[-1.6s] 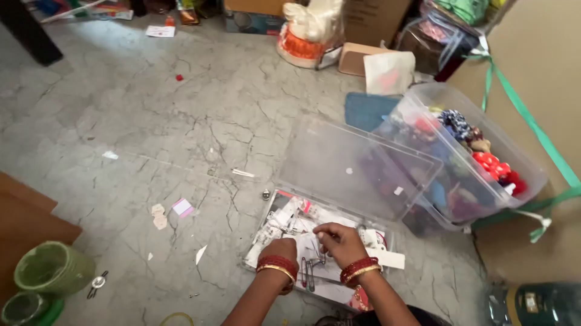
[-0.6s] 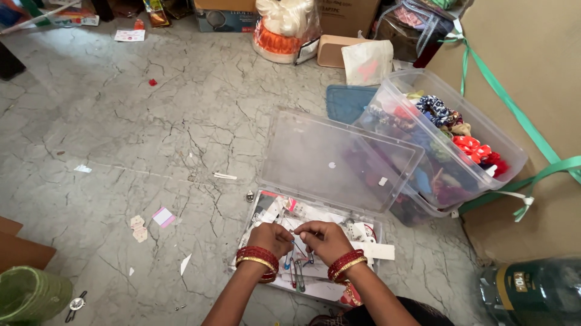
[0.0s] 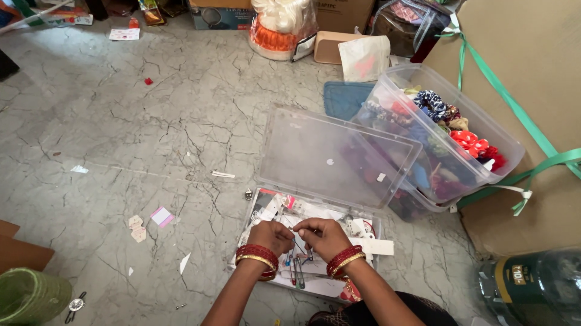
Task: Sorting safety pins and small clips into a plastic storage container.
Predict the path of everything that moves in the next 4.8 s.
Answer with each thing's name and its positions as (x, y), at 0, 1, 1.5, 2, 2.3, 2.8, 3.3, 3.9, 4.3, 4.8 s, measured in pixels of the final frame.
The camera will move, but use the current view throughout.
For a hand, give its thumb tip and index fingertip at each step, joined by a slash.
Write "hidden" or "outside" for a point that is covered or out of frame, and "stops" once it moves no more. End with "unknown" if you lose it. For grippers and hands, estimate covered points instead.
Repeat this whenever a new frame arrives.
bunch of safety pins on a black pin: (299, 241) (300, 244) (299, 241) (302, 246) (302, 246) (309, 248) (305, 249) stops
left hand: (292, 245)/(290, 238) (293, 246)/(290, 238) (291, 244)/(288, 236) (294, 246)/(291, 239) (294, 245)/(291, 236) (289, 254)/(286, 246) (288, 266)/(288, 252) (288, 267)/(284, 253) (282, 263)/(279, 255) (282, 265)/(279, 258)

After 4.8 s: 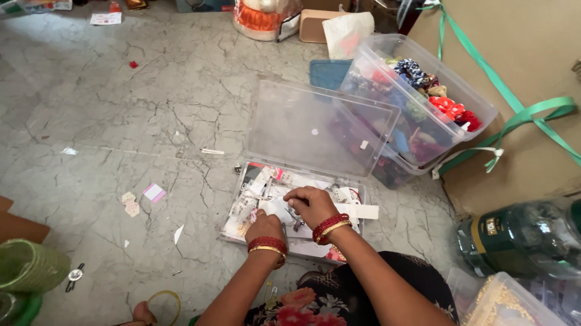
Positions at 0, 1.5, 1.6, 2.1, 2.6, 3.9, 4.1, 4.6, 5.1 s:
small white plastic packet: (275, 211) (277, 200) (277, 200) (277, 200) (277, 210) (272, 197) stops
left hand: (275, 231)/(272, 226) (289, 218)/(286, 215) (289, 217)/(287, 215) (291, 219)/(287, 216) (276, 232)/(273, 227) (288, 216)/(284, 212) stops

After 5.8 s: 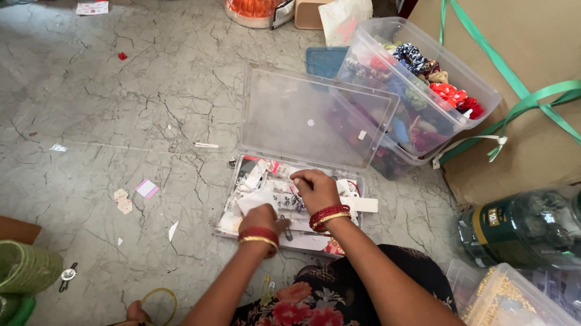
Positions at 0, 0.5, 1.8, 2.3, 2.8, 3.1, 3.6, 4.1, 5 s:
bunch of safety pins on a black pin: (297, 197) (296, 210) (294, 208) (289, 209) stops
yellow safety pin: (265, 283) (265, 283) (265, 283) (261, 273) (258, 264) (255, 259) (270, 258) (272, 198) (273, 206)
white safety pin: (271, 286) (271, 286) (271, 286) hidden hidden hidden (258, 274) (263, 200) hidden
left hand: (290, 224)/(276, 222) (284, 219)/(280, 215) (282, 218)/(273, 205) (266, 299)/(260, 297) (269, 283)/(254, 275) (253, 272)/(243, 263) (262, 275)/(261, 273) (270, 209)/(272, 200) (273, 205)/(266, 202)
right hand: (296, 181)/(292, 178) (291, 195)/(287, 192) (291, 191)/(287, 188) (287, 194)/(284, 191) (288, 193)/(284, 190) (288, 192)/(285, 190) (287, 195)/(283, 192) stops

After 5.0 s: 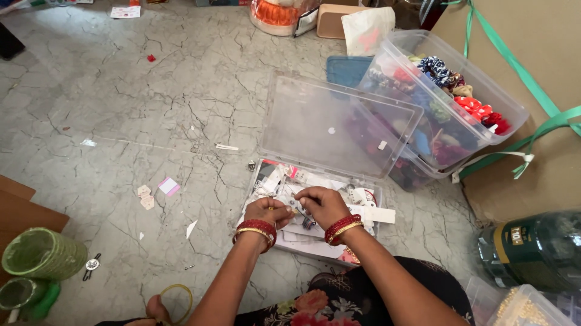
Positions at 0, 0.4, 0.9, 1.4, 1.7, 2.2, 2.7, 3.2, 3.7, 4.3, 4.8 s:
left hand: (290, 209)/(283, 206) (294, 211)/(293, 204) (291, 208)/(290, 204) (290, 206)/(288, 202) (291, 208)/(290, 204) (295, 220)/(293, 209) (283, 220)/(285, 211) (284, 244)/(288, 239) (288, 203)/(285, 198) (290, 209)/(289, 203) (293, 214)/(291, 206)
right hand: (302, 200)/(298, 198) (302, 201)/(296, 197) (303, 202)/(298, 198) (304, 201)/(299, 198) (305, 200)/(299, 198) (307, 193)/(303, 192) (311, 189)/(308, 189) (312, 186)/(308, 185) (303, 196)/(299, 195) stops

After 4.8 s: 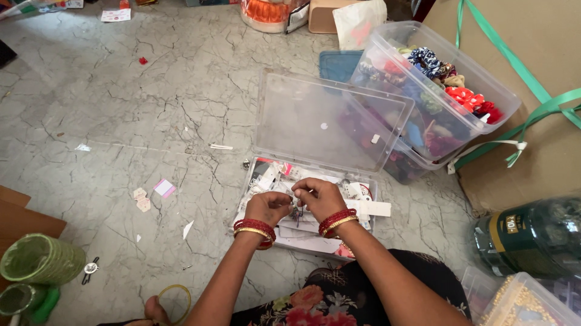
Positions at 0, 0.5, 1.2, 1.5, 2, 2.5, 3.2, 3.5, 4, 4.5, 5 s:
bunch of safety pins on a black pin: (297, 207) (295, 209) (285, 209) (286, 212) (288, 208) (286, 198) (284, 195) (292, 187) (287, 192) (289, 192) (291, 198)
blue safety pin: hidden hidden (283, 226) (282, 232) (284, 227) (278, 225) (270, 221) (268, 222) (266, 271) stops
left hand: (291, 209)/(289, 201) (290, 204)/(292, 202) (292, 209)/(291, 205) (290, 216)/(290, 212) (292, 213)/(295, 212) (283, 209)/(288, 204) (280, 202)/(283, 200) (283, 203)/(280, 202) (285, 204)/(281, 200) (283, 201)/(282, 201) (286, 205)/(287, 205)
right hand: (298, 192)/(294, 191) (298, 191)/(293, 190) (296, 202)/(292, 198) (294, 213)/(289, 206) (293, 201)/(291, 195) (303, 191)/(295, 183) (295, 198)/(294, 198) (297, 195)/(290, 191) (293, 201)/(289, 201) (294, 200)/(292, 200) (296, 205)/(295, 200)

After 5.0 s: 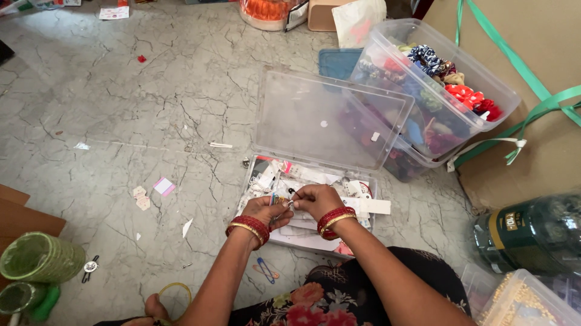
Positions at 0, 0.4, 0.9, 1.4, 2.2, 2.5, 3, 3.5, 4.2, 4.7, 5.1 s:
yellow safety pin: hidden hidden hidden (287, 200) (283, 210) (282, 217) (283, 220) (283, 220) (289, 216) (293, 208) (289, 221)
white safety pin: hidden hidden hidden hidden hidden (293, 221) (293, 225) (293, 225) (298, 218) (301, 208) (298, 222)
dark green safety pin: hidden (273, 217) hidden hidden hidden hidden hidden hidden (282, 263) stops
left hand: (287, 203)/(287, 204) (285, 203)/(289, 204) (284, 201)/(282, 202) (288, 204)/(287, 205) (277, 197)/(287, 205) (287, 205)/(287, 211) (288, 203)/(287, 211) (289, 204)/(287, 211) (289, 204)/(295, 213) (273, 202)/(281, 200) (277, 203)/(277, 200)
right hand: (296, 203)/(295, 199) (295, 201)/(294, 196) (294, 205)/(294, 203) (294, 201)/(294, 202) (297, 199)/(297, 199) (294, 205)/(294, 204) (294, 207)/(295, 208) (293, 206)/(295, 208) (299, 197)/(295, 195) (304, 189)/(302, 189) (298, 201)/(296, 201)

